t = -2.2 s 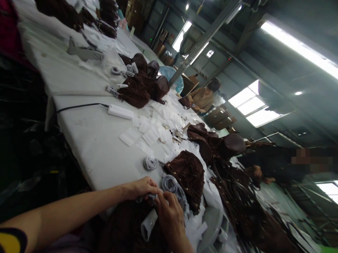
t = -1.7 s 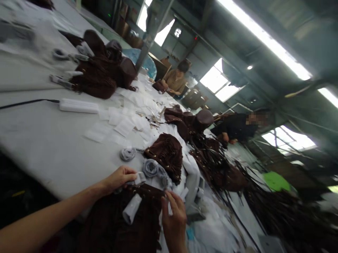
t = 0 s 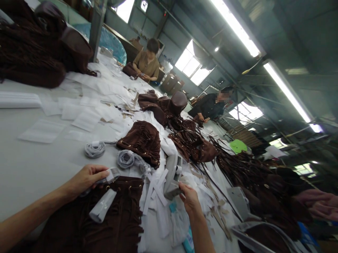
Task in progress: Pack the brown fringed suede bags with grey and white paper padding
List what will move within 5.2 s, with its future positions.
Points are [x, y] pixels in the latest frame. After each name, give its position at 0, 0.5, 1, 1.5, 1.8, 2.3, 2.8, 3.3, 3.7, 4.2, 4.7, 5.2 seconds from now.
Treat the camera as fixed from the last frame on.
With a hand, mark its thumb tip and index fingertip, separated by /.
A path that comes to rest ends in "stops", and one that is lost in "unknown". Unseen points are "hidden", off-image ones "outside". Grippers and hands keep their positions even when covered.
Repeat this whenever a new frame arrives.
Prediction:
paper-wrapped bag strap: [108, 176] [108, 176] [107, 174] [110, 172] [107, 169] [107, 167] [106, 167] [108, 168] [108, 169] [105, 168] stops
left hand: [112, 171]/[114, 175] [113, 172]/[113, 176] [113, 171]/[114, 176] [111, 168]/[113, 175] [107, 165]/[111, 171] [105, 163]/[110, 169] [105, 162]/[109, 169] [107, 165]/[111, 170] [106, 165]/[109, 172] [105, 166]/[109, 170] [105, 164]/[108, 170] [106, 163]/[107, 168]
right hand: [180, 181]/[178, 185] [179, 194]/[177, 198] [135, 192]/[134, 197] [112, 172]/[113, 181] [108, 171]/[110, 180] [107, 171]/[109, 180] [108, 169]/[109, 178] [107, 171]/[108, 174] [111, 171]/[110, 175] [104, 171]/[103, 174] [105, 167]/[105, 175] [105, 167]/[102, 171]

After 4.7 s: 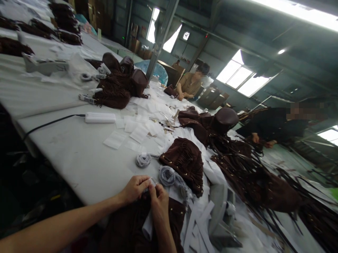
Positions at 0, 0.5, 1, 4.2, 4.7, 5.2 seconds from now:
brown fringed suede bag: [138, 226] [138, 226] [142, 252] hidden hidden [103, 91]
paper-wrapped bag strap: [151, 183] [151, 182] [149, 184] hidden hidden [88, 69]
right hand: [151, 183]/[150, 191] [152, 184]/[148, 186] [206, 247]/[198, 238] unknown

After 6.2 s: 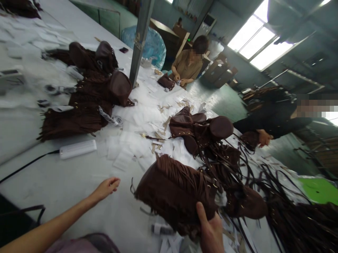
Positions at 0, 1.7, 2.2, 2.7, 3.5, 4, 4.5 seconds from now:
brown fringed suede bag: [174, 195] [125, 210] stops
white padding sheet: hidden [121, 213] [120, 215] [118, 216] [122, 225] [125, 223] [129, 221]
left hand: [119, 182]/[120, 183] [121, 207]/[126, 203] [127, 199]/[129, 204] [129, 196]/[127, 199] [141, 192]/[138, 198] unknown
right hand: [197, 202]/[195, 198] [132, 203]/[131, 207] [131, 204]/[131, 207] [132, 192]/[129, 197] [130, 193]/[129, 200] [125, 200]/[121, 208] unknown

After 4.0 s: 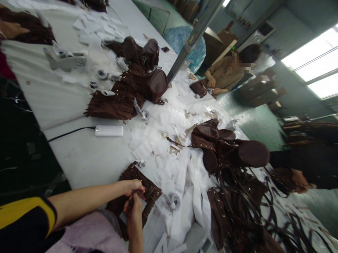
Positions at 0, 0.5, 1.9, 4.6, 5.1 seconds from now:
white padding sheet: [133, 213] [136, 213] [132, 203] stops

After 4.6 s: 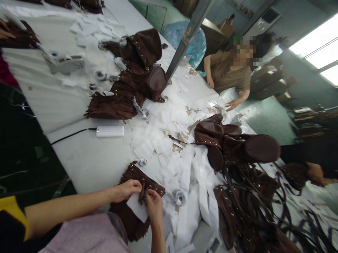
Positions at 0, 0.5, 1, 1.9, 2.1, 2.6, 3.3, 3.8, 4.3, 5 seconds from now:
white padding sheet: [137, 207] [137, 206] [137, 203] [139, 200] [139, 201] [134, 201] [135, 191] [136, 194] [134, 200] [134, 202]
left hand: [142, 191]/[140, 189] [143, 189]/[144, 189] [144, 184]/[143, 190] [144, 186]/[139, 192] [145, 186]/[138, 192] [145, 188]/[139, 194] [141, 191]/[140, 193] [135, 195]/[142, 189] [130, 203]/[141, 196] [141, 196]/[136, 204]

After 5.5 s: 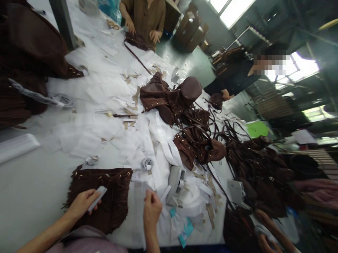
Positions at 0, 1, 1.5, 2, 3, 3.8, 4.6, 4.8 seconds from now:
white padding sheet: [97, 198] [99, 199] [99, 198] [99, 196] [96, 197] [98, 196] [97, 205] [96, 204]
left hand: [103, 191]/[101, 198] [104, 192]/[101, 199] [104, 191]/[102, 196] [103, 189]/[102, 195] [103, 194]/[103, 199] [101, 188]/[105, 194] [106, 194]/[104, 199] [102, 199]/[100, 205]
right hand: [150, 191]/[148, 194] [186, 205]/[185, 208] [179, 207]/[177, 210] [153, 210]/[152, 211] [103, 193]/[100, 193] [105, 192]/[104, 193] [102, 189]/[103, 195] [104, 187]/[104, 194]

